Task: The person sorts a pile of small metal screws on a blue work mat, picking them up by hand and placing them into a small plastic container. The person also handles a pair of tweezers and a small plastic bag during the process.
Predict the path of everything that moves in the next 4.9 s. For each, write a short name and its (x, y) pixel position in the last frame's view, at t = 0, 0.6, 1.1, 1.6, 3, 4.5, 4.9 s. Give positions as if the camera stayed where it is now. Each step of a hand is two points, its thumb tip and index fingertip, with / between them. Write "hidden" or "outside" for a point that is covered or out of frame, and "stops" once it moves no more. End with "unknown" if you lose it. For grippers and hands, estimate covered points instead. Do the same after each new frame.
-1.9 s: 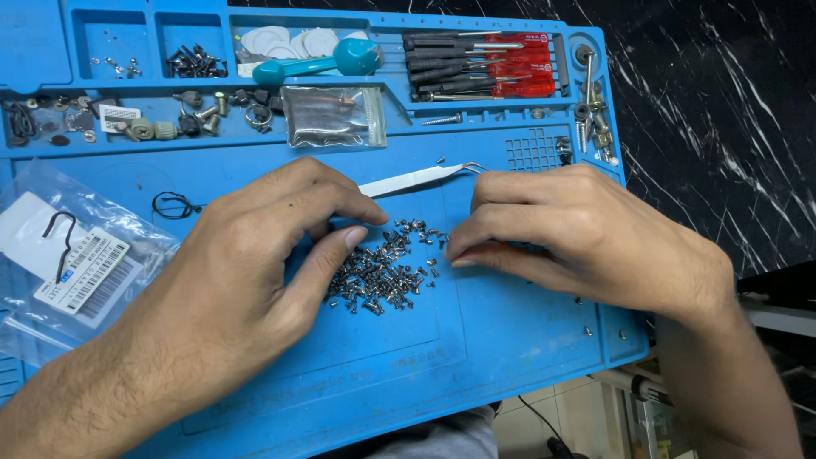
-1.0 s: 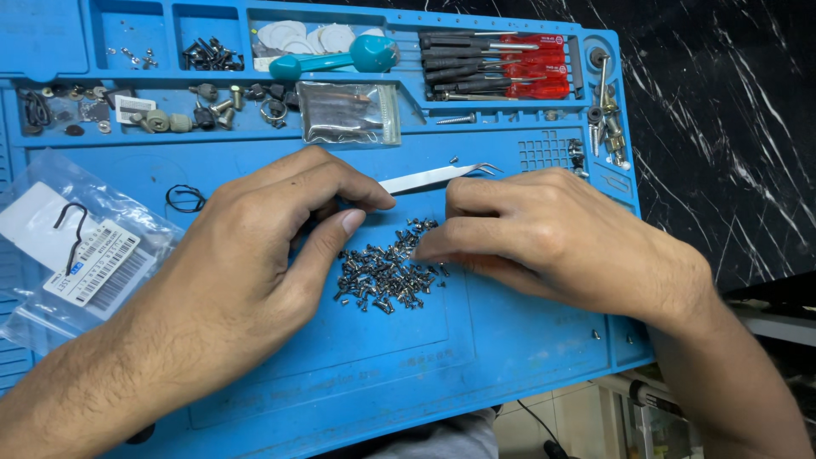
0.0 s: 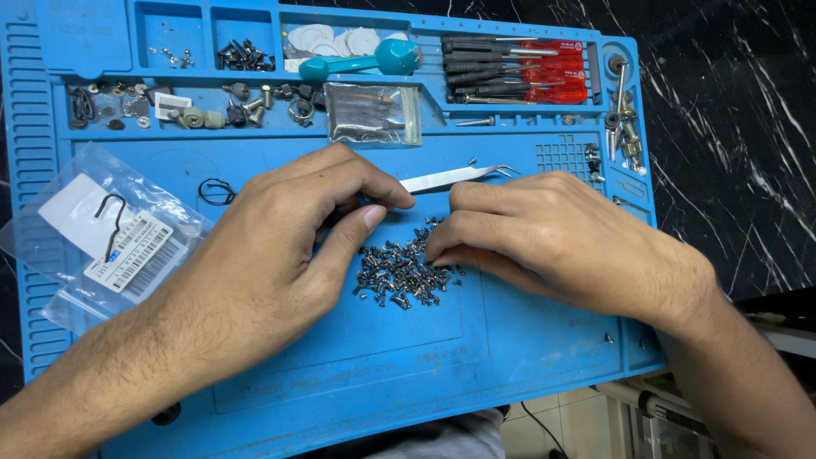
small black screw: (431, 263) (439, 247) (578, 153) (355, 91) hidden hidden hidden
left hand: (376, 209)/(407, 207) (377, 208)/(408, 209) (381, 210)/(410, 212) (229, 63)/(265, 40) (406, 313)/(412, 272) (415, 322)/(376, 300) (422, 339)/(358, 320)
right hand: (445, 254)/(437, 250) (451, 237)/(442, 240) (577, 160)/(570, 165) (357, 87)/(366, 102) (442, 298)/(425, 284) (464, 299)/(445, 288) (455, 299)/(437, 287)

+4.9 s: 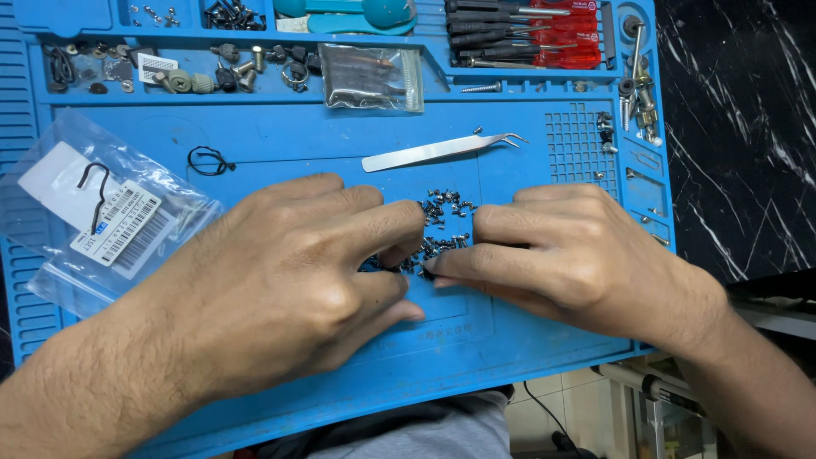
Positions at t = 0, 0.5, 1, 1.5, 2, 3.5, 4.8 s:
small black screw: hidden hidden (422, 273) (440, 244) (603, 194) hidden hidden
left hand: (425, 314)/(359, 295) (406, 272)/(372, 264) (390, 238)/(408, 234) (393, 220)/(417, 209) (399, 217)/(420, 188) outside (386, 200)/(406, 175)
right hand: (459, 272)/(440, 260) (437, 266)/(441, 256) (457, 260)/(436, 255) (448, 236)/(443, 235) (601, 199)/(590, 201) outside (458, 200)/(454, 191)

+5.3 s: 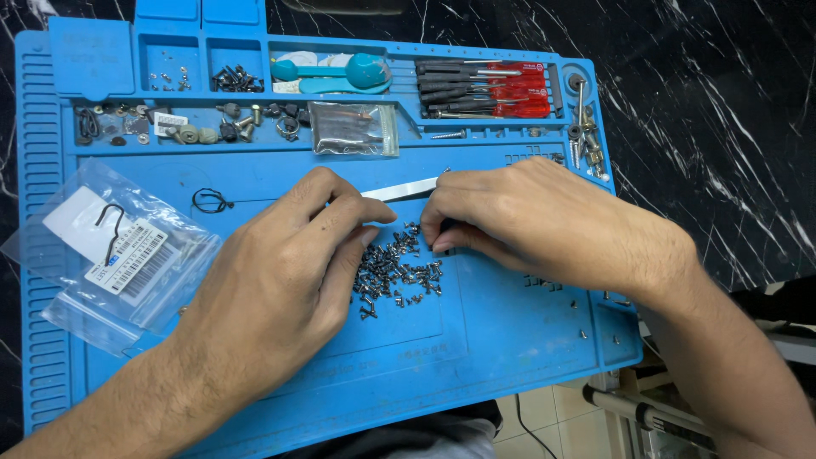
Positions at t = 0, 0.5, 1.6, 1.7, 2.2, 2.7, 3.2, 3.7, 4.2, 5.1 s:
small black screw: hidden hidden (434, 251) (434, 251) (538, 203) (613, 190) (243, 86) hidden hidden hidden
left hand: (367, 232)/(389, 211) (366, 232)/(385, 214) (370, 233)/(386, 214) (369, 233)/(388, 215) (367, 233)/(391, 216) (368, 232)/(392, 219) (358, 230)/(378, 220) (342, 208)/(360, 205) (349, 210)/(367, 203) (373, 222)/(366, 184)
right hand: (438, 240)/(438, 242) (450, 235)/(446, 229) (448, 249)/(442, 242) (442, 250)/(438, 239) (536, 202)/(536, 210) (616, 194)/(597, 198) (252, 73)/(256, 80) (262, 64)/(252, 55) (468, 227)/(456, 214) (430, 210)/(424, 195)

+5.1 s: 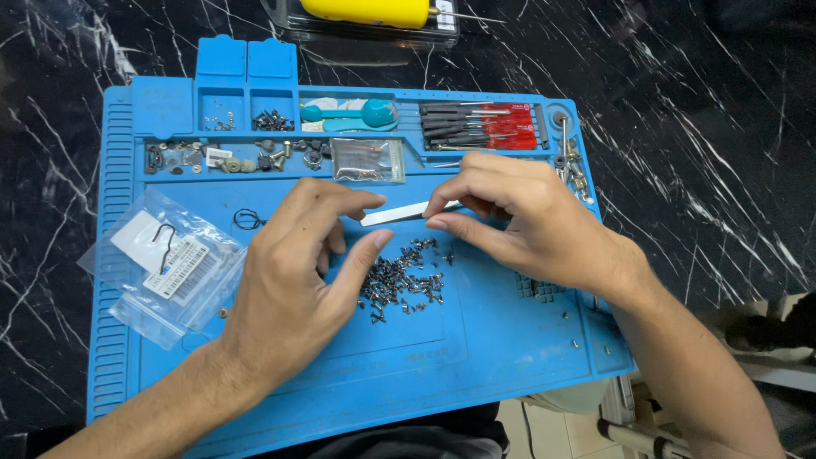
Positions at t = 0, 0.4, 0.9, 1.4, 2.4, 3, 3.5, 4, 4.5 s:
small metal screw: (426, 221) (397, 237) (404, 244) (379, 207) hidden hidden hidden hidden hidden
small black screw: hidden hidden hidden hidden (428, 239) (428, 237) (426, 246) (402, 244) (362, 217)
left hand: (386, 235)/(381, 203) (389, 238)/(383, 225) (395, 244)/(404, 238) (371, 213)/(379, 213) (316, 186)/(315, 166) (374, 246)/(376, 218) (413, 250)/(407, 234) (387, 233)/(388, 229) (350, 207)/(372, 222)
right hand: (435, 225)/(429, 212) (402, 238)/(398, 228) (416, 248)/(414, 225) (425, 233)/(428, 213) (437, 247)/(425, 236) (437, 237)/(429, 231) (430, 246)/(429, 240) (430, 260)/(405, 240) (434, 243)/(416, 235)

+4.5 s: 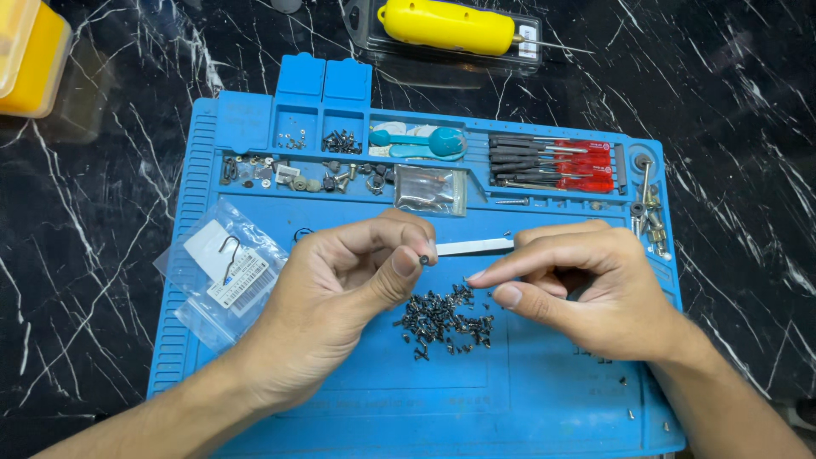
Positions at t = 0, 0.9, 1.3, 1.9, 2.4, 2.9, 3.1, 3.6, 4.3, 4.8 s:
tiny silver screw: hidden hidden hidden (493, 285) (494, 303) (487, 300) (484, 296) (478, 294) (450, 237) (430, 224)
small black screw: hidden hidden hidden (494, 287) (495, 308) hidden hidden hidden (489, 280) (495, 275)
left hand: (414, 253)/(432, 264) (336, 139)/(340, 120) (404, 199)/(405, 188) (480, 295)/(485, 274) (466, 294)/(494, 294) (462, 286)/(473, 291) (464, 315)/(471, 296) (474, 314)/(469, 303) (440, 238)/(454, 241) (419, 227)/(444, 238)
right hand: (493, 293)/(474, 280) (500, 285)/(486, 264) (491, 289)/(482, 278) (496, 287)/(497, 277) (500, 300)/(494, 292) (489, 299)/(484, 296) (488, 298)/(484, 295) (482, 294)/(480, 289) (493, 281)/(488, 277) (500, 275)/(494, 273)

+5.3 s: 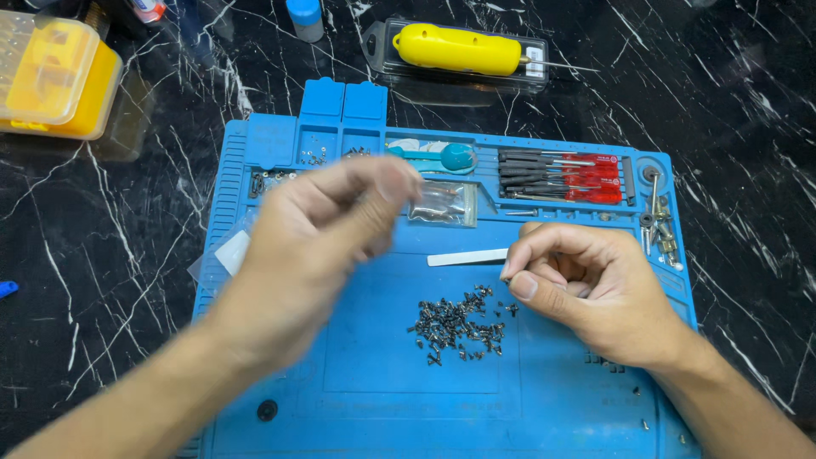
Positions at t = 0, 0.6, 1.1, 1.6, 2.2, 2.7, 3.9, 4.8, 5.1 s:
small black screw: (507, 280) (506, 280) (508, 272) (502, 273) (468, 235) hidden hidden hidden hidden
left hand: (397, 181)/(418, 196) (301, 123)/(302, 119) (497, 277)/(493, 253) (492, 272)/(492, 261) (465, 233)/(472, 229) (365, 149)/(367, 145) (452, 271)/(460, 262) (464, 281)/(471, 273) (470, 281)/(476, 266)
right hand: (512, 280)/(507, 279) (510, 278)/(503, 277) (515, 270)/(506, 270) (512, 275)/(493, 267) (513, 258)/(498, 253) (513, 253)/(502, 237) (498, 296)/(491, 293) (493, 293)/(490, 292) (503, 287)/(493, 279)

